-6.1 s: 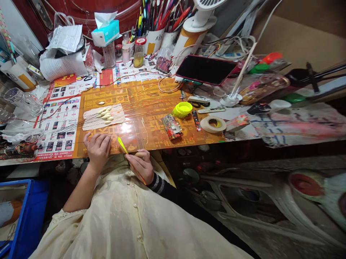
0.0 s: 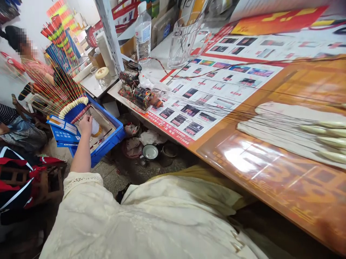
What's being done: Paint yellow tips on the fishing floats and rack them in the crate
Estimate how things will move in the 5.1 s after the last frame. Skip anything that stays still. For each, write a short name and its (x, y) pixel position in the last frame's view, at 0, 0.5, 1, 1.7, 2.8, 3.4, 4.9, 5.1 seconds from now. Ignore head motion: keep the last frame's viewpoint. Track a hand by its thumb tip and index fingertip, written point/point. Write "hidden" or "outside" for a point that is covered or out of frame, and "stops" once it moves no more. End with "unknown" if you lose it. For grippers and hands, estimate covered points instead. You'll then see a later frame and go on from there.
cream fishing float with thin stem: hidden hidden hidden outside (340, 176) (307, 170) outside outside
left hand: (92, 116)/(91, 118) (89, 113)/(89, 117) (195, 64)/(196, 66) (334, 120)/(318, 121) (212, 123)/(232, 122) (200, 122)/(209, 123) unknown

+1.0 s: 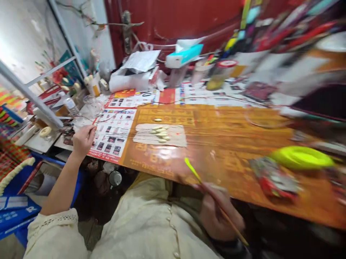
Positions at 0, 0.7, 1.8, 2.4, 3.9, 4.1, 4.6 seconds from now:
paintbrush with yellow paint: (213, 197) (230, 193) hidden (237, 179) (274, 183) (326, 219) (332, 227)
cream fishing float with thin stem: hidden (161, 137) (164, 157) (161, 159) (165, 150) (166, 151) (169, 151)
left hand: (95, 130)/(97, 128) (154, 135)/(153, 137) (121, 151)/(128, 147) (118, 152)/(124, 150) (212, 165)/(224, 159) stops
right hand: (201, 196)/(201, 186) (221, 193)/(226, 181) unknown

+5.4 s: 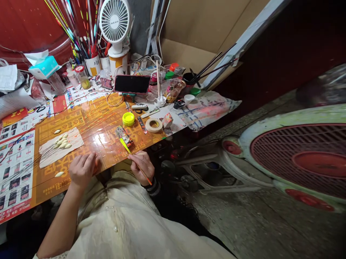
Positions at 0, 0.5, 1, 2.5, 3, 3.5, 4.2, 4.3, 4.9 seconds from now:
paintbrush with yellow paint: (135, 160) (136, 161) (137, 160) (143, 118) (151, 113) (149, 116) (134, 166) (131, 167) (127, 167)
right hand: (133, 161)/(129, 156) (134, 161)/(131, 155) (134, 160)/(132, 155) (139, 118)/(134, 119) (145, 112)/(142, 115) (143, 112)/(141, 117) (134, 167)/(127, 163) (131, 168)/(125, 163) (126, 168)/(121, 164)

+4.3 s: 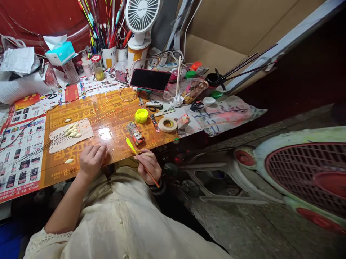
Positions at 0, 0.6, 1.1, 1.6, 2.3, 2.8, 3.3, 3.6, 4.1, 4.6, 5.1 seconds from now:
paintbrush with yellow paint: (142, 162) (137, 162) (138, 161) (140, 162) (131, 166) (132, 165) (130, 170) (125, 170) (125, 169) (126, 173) (118, 174)
left hand: (105, 150)/(107, 146) (106, 150)/(107, 146) (106, 150)/(107, 146) (106, 151)/(107, 146) (106, 151)/(107, 147) (105, 150)/(107, 147) (105, 151)/(106, 148) (105, 151)/(106, 149) (105, 152)/(106, 148) (102, 153)/(103, 149) (93, 157)/(94, 154)
right hand: (140, 163)/(136, 157) (135, 163)/(132, 157) (136, 162)/(133, 155) (138, 163)/(136, 157) (129, 167)/(122, 162) (130, 165)/(126, 160) (128, 170)/(123, 165) (124, 169)/(118, 165) (124, 169)/(119, 163) (124, 171)/(120, 167) (118, 172)/(111, 169)

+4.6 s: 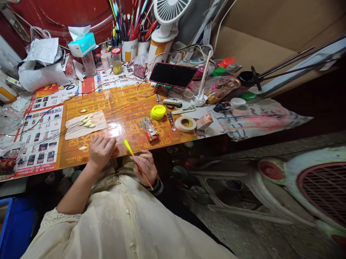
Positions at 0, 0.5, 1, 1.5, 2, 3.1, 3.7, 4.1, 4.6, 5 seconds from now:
paintbrush with yellow paint: (138, 164) (130, 164) (130, 163) (127, 167) (124, 165) (119, 169) (117, 166) (118, 166) (112, 169) (111, 168)
left hand: (115, 143)/(116, 140) (105, 146)/(107, 143) (106, 146)/(107, 143) (106, 147)/(107, 144) (106, 147)/(106, 144) (97, 149)/(99, 145) (97, 149)/(99, 145) (97, 149)/(99, 145) (93, 151)/(94, 147) (93, 151)/(95, 147)
right hand: (135, 163)/(132, 157) (129, 163)/(124, 158) (129, 163)/(124, 157) (126, 166)/(120, 161) (123, 164)/(117, 160) (118, 167)/(112, 163) (116, 166)/(111, 160) (117, 166)/(111, 161) (112, 169)/(105, 164) (111, 168)/(104, 163)

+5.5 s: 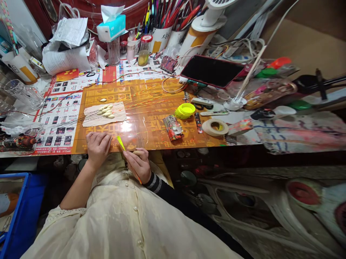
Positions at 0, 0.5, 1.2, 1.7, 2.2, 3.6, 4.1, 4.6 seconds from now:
paintbrush with yellow paint: (129, 160) (129, 162) (123, 160) (123, 161) (127, 164) (140, 165) (140, 153) (146, 151)
left hand: (110, 140)/(112, 136) (108, 140)/(110, 135) (107, 141)/(109, 135) (106, 141)/(108, 135) (103, 142)/(104, 135) unknown
right hand: (128, 159)/(125, 152) (127, 162)/(122, 156) (122, 159)/(116, 154) (123, 160)/(118, 154) (126, 163)/(121, 158) (137, 164)/(131, 159) (138, 153)/(130, 149) (142, 153)/(139, 145)

